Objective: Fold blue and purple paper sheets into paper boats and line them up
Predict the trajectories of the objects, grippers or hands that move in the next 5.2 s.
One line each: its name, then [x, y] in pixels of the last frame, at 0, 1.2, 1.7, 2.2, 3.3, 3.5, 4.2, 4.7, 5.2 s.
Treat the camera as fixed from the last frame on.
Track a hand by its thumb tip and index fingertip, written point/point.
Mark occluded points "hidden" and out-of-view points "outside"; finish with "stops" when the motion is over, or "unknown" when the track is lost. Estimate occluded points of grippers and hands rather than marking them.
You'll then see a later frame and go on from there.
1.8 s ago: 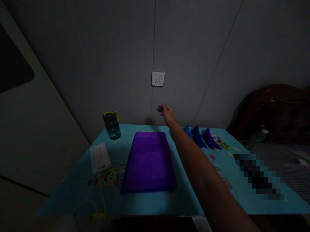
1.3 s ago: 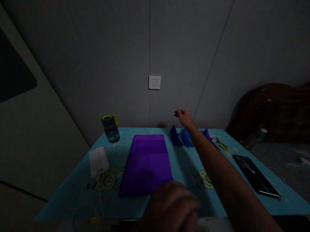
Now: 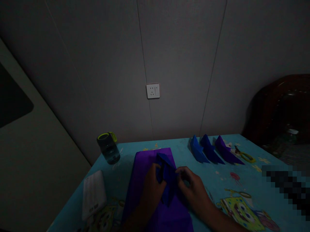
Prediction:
dark blue paper boat / sheet: [168, 177] [173, 178] [170, 180] [171, 173] [154, 166] [154, 189] [156, 193] [155, 190] [154, 177]
left hand: [163, 179]/[162, 169] [164, 176]/[165, 172] [159, 174]/[156, 174] [155, 168]/[156, 161] [119, 183]/[111, 168] [113, 195]/[107, 178] [131, 220]/[129, 201] [133, 226]/[132, 209] [140, 188]/[137, 184]
right hand: [177, 177]/[174, 175] [182, 172]/[180, 170] [179, 180]/[176, 172] [184, 164]/[182, 158] [194, 152]/[196, 160] [189, 152]/[190, 157] [181, 230]/[175, 182] [181, 220]/[173, 217] [184, 227]/[175, 216]

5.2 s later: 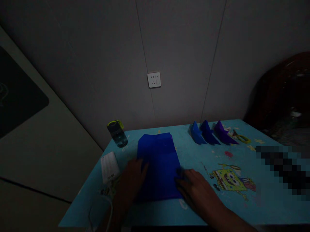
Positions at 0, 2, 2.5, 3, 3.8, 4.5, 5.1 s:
light blue paper boat / sheet: [197, 134] [197, 134] [197, 134] [197, 134] [195, 130] [167, 146] [168, 151]

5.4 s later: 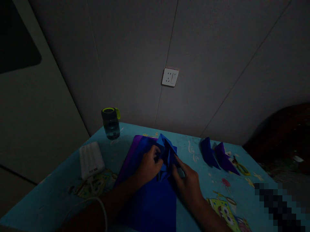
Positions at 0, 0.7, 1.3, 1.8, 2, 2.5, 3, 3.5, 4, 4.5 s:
light blue paper boat / sheet: [166, 157] [172, 162] [165, 143] [164, 146] [164, 145] [169, 144] [174, 150] [170, 152] [178, 164] [178, 167]
left hand: [160, 158]/[161, 153] [165, 160]/[168, 153] [155, 142]/[151, 130] [156, 144]/[152, 132] [156, 144]/[152, 132] [156, 143]/[151, 130] [156, 144]/[152, 133] [155, 143]/[153, 133] [160, 151]/[160, 141] [154, 144]/[156, 140]
right hand: [174, 167]/[172, 154] [181, 166]/[178, 162] [200, 149]/[191, 149] [185, 160]/[177, 159] [182, 164]/[180, 158] [199, 150]/[197, 154] [205, 149]/[204, 153] [196, 151]/[196, 155] [205, 149]/[199, 152] [203, 150]/[199, 147]

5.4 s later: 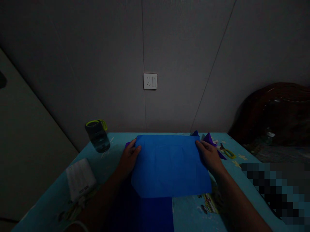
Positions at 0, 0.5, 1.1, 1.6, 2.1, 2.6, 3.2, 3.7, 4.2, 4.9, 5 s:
dark blue paper boat / sheet: [148, 213] [148, 213] [148, 213] [148, 213] [148, 213] [148, 213] [148, 213] outside [156, 135] hidden hidden
light blue paper boat / sheet: [170, 166] [148, 154] [148, 185] [144, 191] [148, 186] [148, 186] [144, 185] [149, 192] [155, 177] [157, 180] [152, 194]
stack of purple paper sheets: [126, 154] [126, 154] [126, 154] [126, 154] [126, 154] [126, 154] [126, 154] [141, 142] [156, 130] [169, 209] [168, 209]
left hand: [142, 146]/[139, 138] [126, 142]/[121, 136] [116, 226]/[120, 201] outside/[135, 222] [137, 206]/[141, 184] [135, 202]/[137, 184] [127, 174]/[124, 163] [133, 175]/[134, 163] [138, 167]/[132, 154] [144, 162]/[142, 148] [152, 164]/[152, 152]
right hand: [196, 142]/[192, 141] [180, 159]/[173, 146] [166, 139]/[166, 137] [181, 202]/[178, 190] [170, 216]/[166, 199] [173, 220]/[169, 196] [161, 193]/[164, 176] [172, 171]/[171, 164] [181, 161]/[181, 154] [168, 162]/[168, 153] [170, 160]/[169, 152]

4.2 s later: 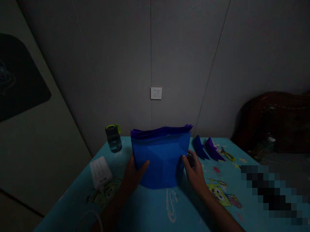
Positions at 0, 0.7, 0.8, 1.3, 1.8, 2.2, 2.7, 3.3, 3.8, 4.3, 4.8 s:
light blue paper boat / sheet: [161, 161] [163, 169] [159, 179] stops
dark blue paper boat / sheet: [200, 148] [200, 148] [200, 148] [199, 145] [161, 149] [162, 162] [163, 163] [165, 156] [170, 152] [163, 146] [165, 167]
stack of purple paper sheets: [161, 130] [173, 198] [172, 197] [172, 197] hidden hidden hidden hidden hidden hidden hidden
left hand: [148, 159]/[142, 150] [152, 159]/[150, 148] [158, 161]/[158, 151] [165, 175]/[170, 163] [156, 154]/[155, 148] [157, 159]/[156, 152] [161, 161]/[155, 152] [156, 152]/[156, 158] [148, 144]/[148, 147] [145, 142]/[146, 144] [129, 136]/[148, 142]
right hand: [181, 155]/[181, 151] [172, 161]/[172, 153] [173, 159]/[172, 152] [201, 153]/[202, 153] [164, 169]/[162, 165] [168, 163]/[165, 156] [167, 161]/[167, 155] [176, 154]/[178, 157] [194, 144]/[193, 147] [191, 144]/[194, 154] [195, 145]/[198, 156]

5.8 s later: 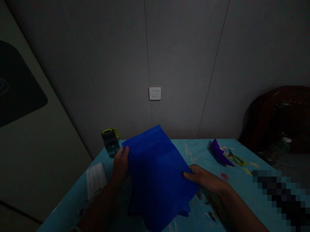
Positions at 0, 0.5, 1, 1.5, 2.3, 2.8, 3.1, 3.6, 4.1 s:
dark blue paper boat / sheet: [159, 175] [157, 177] [157, 183] [158, 182] [156, 179] stops
purple paper boat: [220, 154] [220, 154] [220, 154] [220, 154] [220, 154] [215, 148] [180, 145] [163, 174] [162, 180]
right hand: [183, 176]/[182, 185] [183, 189]/[184, 198] [179, 190]/[174, 184] [184, 198]/[180, 178] [165, 175]/[165, 161] [218, 157]/[220, 154] [186, 158]/[185, 155] [167, 174]/[163, 169] [167, 178]/[165, 166]

